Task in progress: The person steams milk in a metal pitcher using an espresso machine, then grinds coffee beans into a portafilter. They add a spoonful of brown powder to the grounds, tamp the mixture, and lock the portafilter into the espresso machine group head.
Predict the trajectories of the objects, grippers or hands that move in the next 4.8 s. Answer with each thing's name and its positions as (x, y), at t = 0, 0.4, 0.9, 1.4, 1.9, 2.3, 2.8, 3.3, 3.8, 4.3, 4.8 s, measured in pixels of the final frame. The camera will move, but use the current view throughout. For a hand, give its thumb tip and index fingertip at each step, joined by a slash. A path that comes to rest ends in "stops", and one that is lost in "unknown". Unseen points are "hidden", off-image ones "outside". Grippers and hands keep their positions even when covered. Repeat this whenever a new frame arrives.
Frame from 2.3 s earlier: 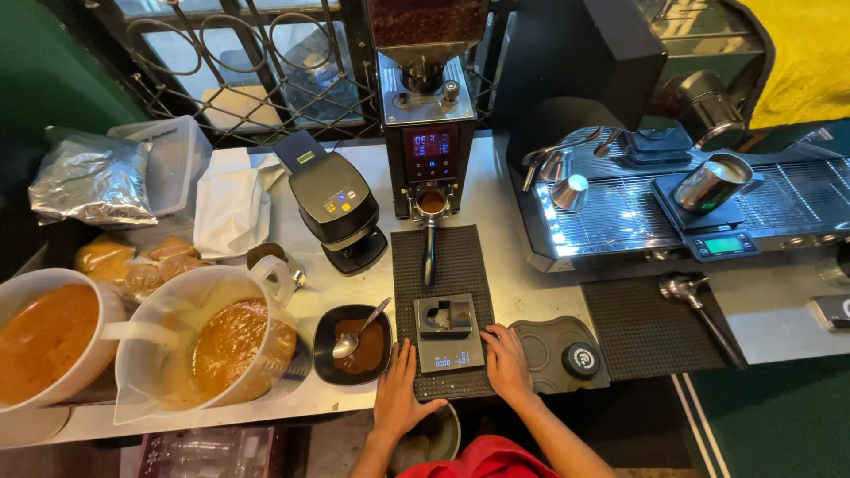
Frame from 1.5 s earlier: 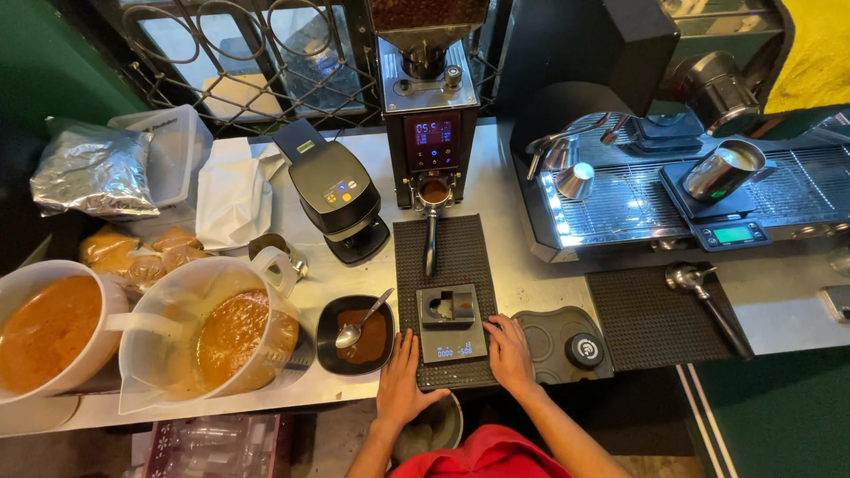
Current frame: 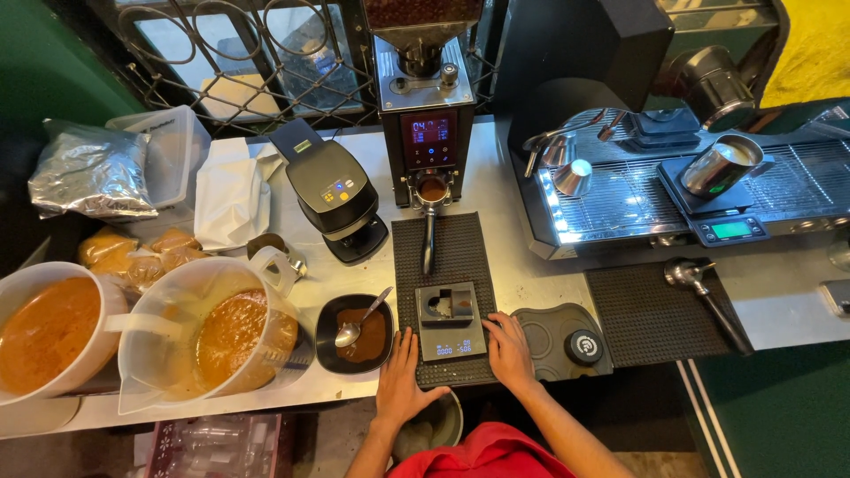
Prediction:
right hand: (495, 333)/(484, 321) (494, 334)/(484, 322) (494, 334)/(484, 321) (495, 334)/(483, 322) (495, 335)/(483, 322) (494, 335)/(484, 322) (494, 334)/(484, 322) (494, 334)/(483, 322) (495, 334)/(484, 322) (495, 334)/(484, 322) (474, 276)/(465, 269)

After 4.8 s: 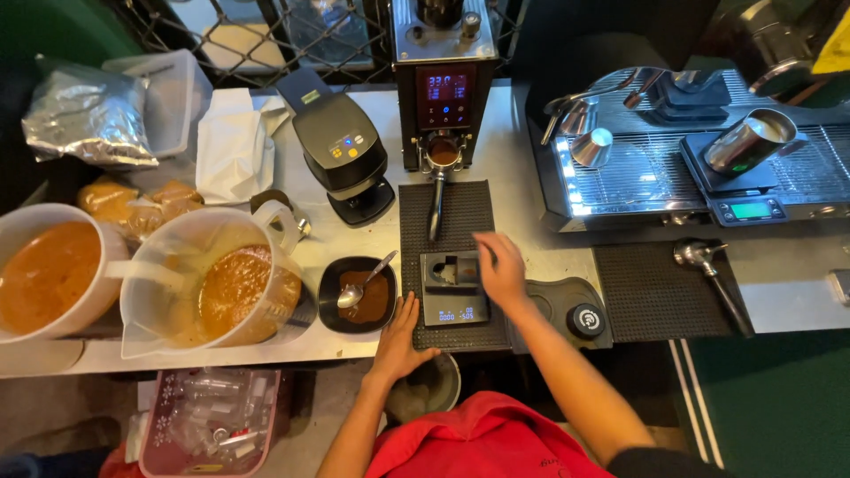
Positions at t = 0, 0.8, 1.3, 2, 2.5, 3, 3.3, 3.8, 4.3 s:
portafilter with black handle and coffee grounds: (440, 175) (463, 203) (481, 265) (466, 269) stops
black bowl of brown powder: (357, 295) (357, 295) (357, 295) (357, 295) (357, 295) (357, 295) (357, 295) (358, 301) (394, 315)
metal spoon: (363, 284) (363, 284) (363, 284) (363, 284) (363, 284) (363, 284) (363, 284) (365, 293) (400, 309)
metal dosing ring: (444, 151) (456, 188) (464, 254) (451, 268) stops
left hand: (438, 355)/(417, 301) (442, 358)/(418, 303) (459, 330)/(435, 315) (445, 301)/(428, 240) (425, 338)/(418, 345) (374, 341)/(367, 340) (355, 334)/(317, 334) (349, 343)/(322, 325) (375, 350)/(356, 324)
right hand: (481, 244)/(472, 236) (476, 218)/(474, 234) (498, 268)/(503, 286) (474, 268)/(484, 269) (494, 333)/(490, 339) (421, 319)/(420, 329) (373, 287)/(366, 260) (385, 282)/(376, 262) (404, 309)/(391, 307)

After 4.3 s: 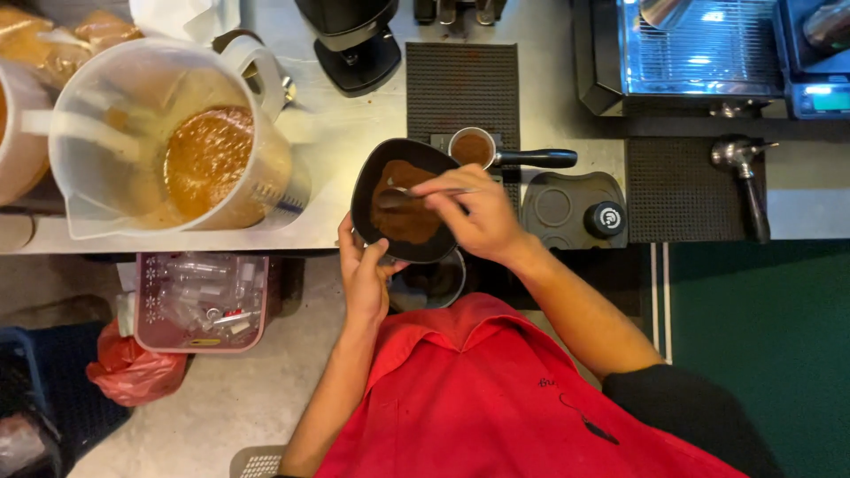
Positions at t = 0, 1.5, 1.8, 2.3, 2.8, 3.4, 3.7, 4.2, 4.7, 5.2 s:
portafilter with black handle and coffee grounds: (497, 154) (497, 154) (497, 154) (497, 154) (497, 154) (517, 150) (584, 216) (571, 269) (577, 272) (580, 271)
black bowl of brown powder: (405, 202) (413, 191) (398, 194) (369, 196) (359, 181) stops
metal spoon: (418, 194) (467, 168) (528, 133) (383, 203) (369, 177) stops
metal dosing ring: (471, 147) (471, 147) (471, 147) (471, 147) (471, 147) (487, 137) (564, 197) (559, 247) (566, 248) (559, 225)
left hand: (384, 240)/(360, 210) (390, 231)/(366, 206) (377, 237)/(353, 212) (347, 232)/(331, 223) (333, 222)/(313, 223) (411, 255)/(411, 248) (446, 253)/(445, 247) (558, 278)/(552, 256) (578, 275)/(595, 233) (615, 250)/(626, 200)
right hand: (428, 194)/(411, 190) (498, 176)/(489, 190) (561, 124)/(553, 119) (413, 204)/(431, 161) (438, 208)/(428, 199) (526, 150)/(545, 176) (589, 243)/(582, 266) (559, 290)/(546, 309) (566, 290)/(555, 310) (573, 288)/(565, 306)

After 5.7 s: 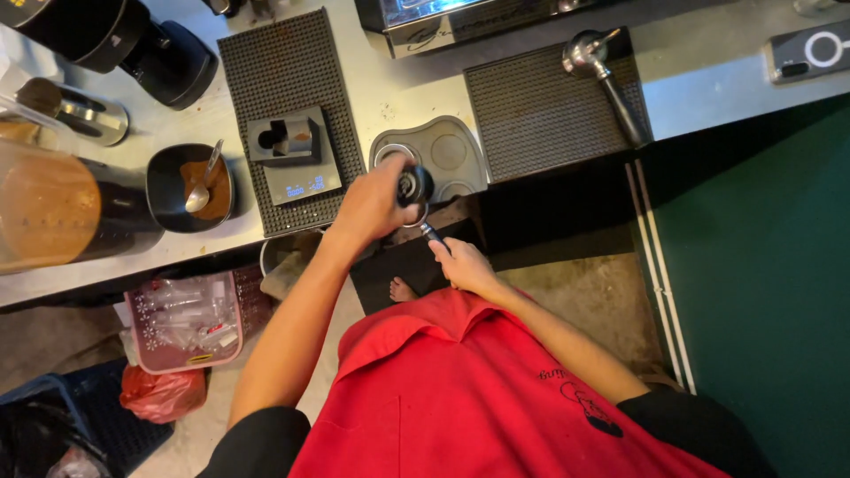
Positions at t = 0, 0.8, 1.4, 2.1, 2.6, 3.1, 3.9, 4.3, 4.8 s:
portafilter with black handle and coffee grounds: (424, 227) (425, 229) (425, 225) (423, 222) (408, 216) (301, 153) (166, 74) stops
round black coffee distributor: (413, 186) (409, 207) (413, 203) (411, 197) (455, 169) stops
left hand: (414, 213)/(413, 164) (409, 232)/(414, 223) (417, 228)/(424, 193) (419, 223)/(418, 180) (474, 208)/(477, 167) (295, 192)/(239, 171) (312, 240)/(263, 204) (310, 237)/(265, 204) (308, 234)/(265, 203)
right hand: (434, 243)/(439, 263) (433, 244)/(438, 264) (433, 244)/(437, 264) (437, 242)/(441, 261) (439, 240)/(448, 263) (331, 171)/(340, 193) (146, 88)/(167, 88) (147, 92)/(161, 90) (154, 96)/(172, 93)

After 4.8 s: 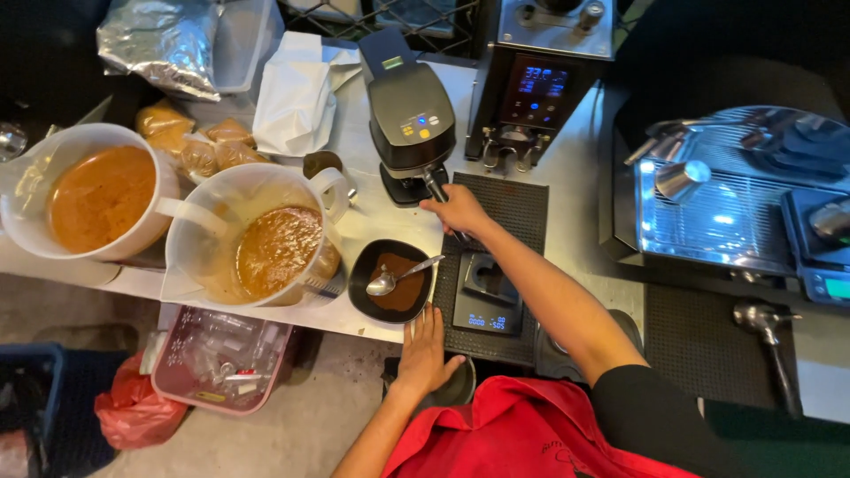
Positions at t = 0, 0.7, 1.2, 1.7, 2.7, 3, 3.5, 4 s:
portafilter with black handle and coffee grounds: (436, 190) (635, 308) (830, 318) outside outside outside outside outside
black scale with green display: (823, 255) (823, 255) (823, 255) (823, 255) (823, 255) (823, 255) (809, 267) (774, 260)
left hand: (464, 355)/(436, 310) (588, 369)/(588, 387) (806, 408)/(800, 396) (811, 392)/(802, 378) (751, 361)/(741, 349) (797, 330)/(798, 302) (816, 293)/(786, 250) (783, 289)/(755, 247)
right hand: (421, 204)/(437, 208) (635, 337)/(646, 359) (843, 353)/outside outside/(840, 277) outside outside outside (840, 274)/(834, 247)

